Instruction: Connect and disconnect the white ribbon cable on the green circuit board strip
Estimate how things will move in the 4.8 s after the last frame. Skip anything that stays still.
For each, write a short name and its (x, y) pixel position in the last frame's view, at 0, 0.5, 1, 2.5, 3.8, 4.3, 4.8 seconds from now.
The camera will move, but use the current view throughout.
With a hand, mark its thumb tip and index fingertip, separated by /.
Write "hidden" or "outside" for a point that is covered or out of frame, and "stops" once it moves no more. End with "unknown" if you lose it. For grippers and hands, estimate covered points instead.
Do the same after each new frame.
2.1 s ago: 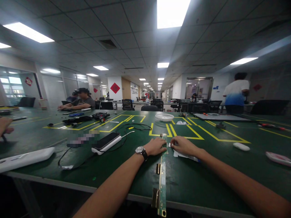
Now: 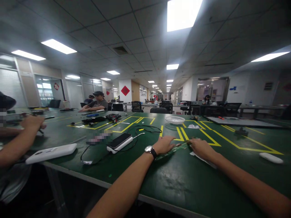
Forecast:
green circuit board strip: (175, 149) (186, 144) (185, 145) (182, 176) (180, 173) (179, 169) (178, 165)
white ribbon cable: (203, 160) (203, 160) (203, 160) (193, 162) (193, 160) (191, 159) (196, 159)
left hand: (176, 147)/(177, 140) (174, 149)/(179, 143) (175, 146)/(177, 141) (179, 154)/(180, 150) (177, 153)/(180, 150) (177, 153)/(178, 149) (174, 141)/(174, 138)
right hand: (193, 147)/(189, 146) (197, 147)/(200, 148) (196, 143)/(195, 145) (185, 151)/(183, 149) (183, 151)/(182, 151) (182, 149)/(181, 152) (187, 150)/(179, 148)

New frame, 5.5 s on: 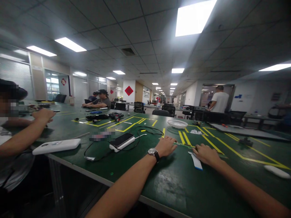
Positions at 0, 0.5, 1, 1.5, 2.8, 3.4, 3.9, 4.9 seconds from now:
green circuit board strip: (186, 147) (189, 147) (177, 151) (173, 177) (174, 178) (175, 177) (175, 176) (183, 150)
white ribbon cable: (196, 160) (196, 160) (196, 160) (196, 160) (200, 169) (195, 165) stops
left hand: (177, 146)/(176, 143) (177, 148)/(177, 143) (175, 143)/(176, 140) (179, 158)/(179, 152) (179, 157)/(179, 152) (179, 158)/(180, 153) (179, 157)/(179, 153) (174, 144)/(175, 141)
right hand: (193, 148)/(196, 149) (192, 151)/(196, 151) (188, 151)/(184, 151) (194, 151)/(197, 151) (184, 155)/(180, 151) (184, 155)/(182, 156) (183, 154)/(181, 153) (196, 150)/(195, 151)

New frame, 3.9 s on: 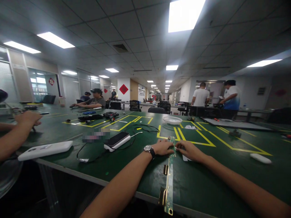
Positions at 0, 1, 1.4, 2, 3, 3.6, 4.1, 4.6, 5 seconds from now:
green circuit board strip: (170, 171) (178, 145) (178, 145) (178, 164) (181, 171) (178, 156) (178, 156) (176, 166) (175, 171)
white ribbon cable: (186, 158) (186, 158) (186, 158) (186, 158) (197, 161) (188, 156) stops
left hand: (174, 152)/(175, 148) (169, 140)/(170, 137) (170, 143)/(170, 139) (172, 146)/(173, 142) (176, 153)/(176, 148) (176, 153)/(175, 147) (176, 152)/(175, 147) (174, 153)/(175, 148) (173, 153)/(175, 148)
right hand: (178, 149)/(176, 148) (190, 144)/(190, 145) unknown

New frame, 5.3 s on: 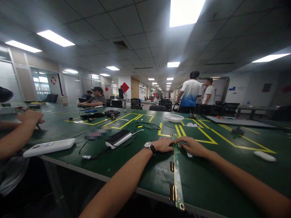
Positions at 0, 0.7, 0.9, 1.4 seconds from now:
green circuit board strip: (177, 168) (183, 143) stops
left hand: (175, 150)/(176, 146) (171, 142)/(173, 138) stops
right hand: (182, 145)/(176, 144) (195, 140)/(196, 142) (193, 141)/(192, 142) (193, 142)/(192, 141)

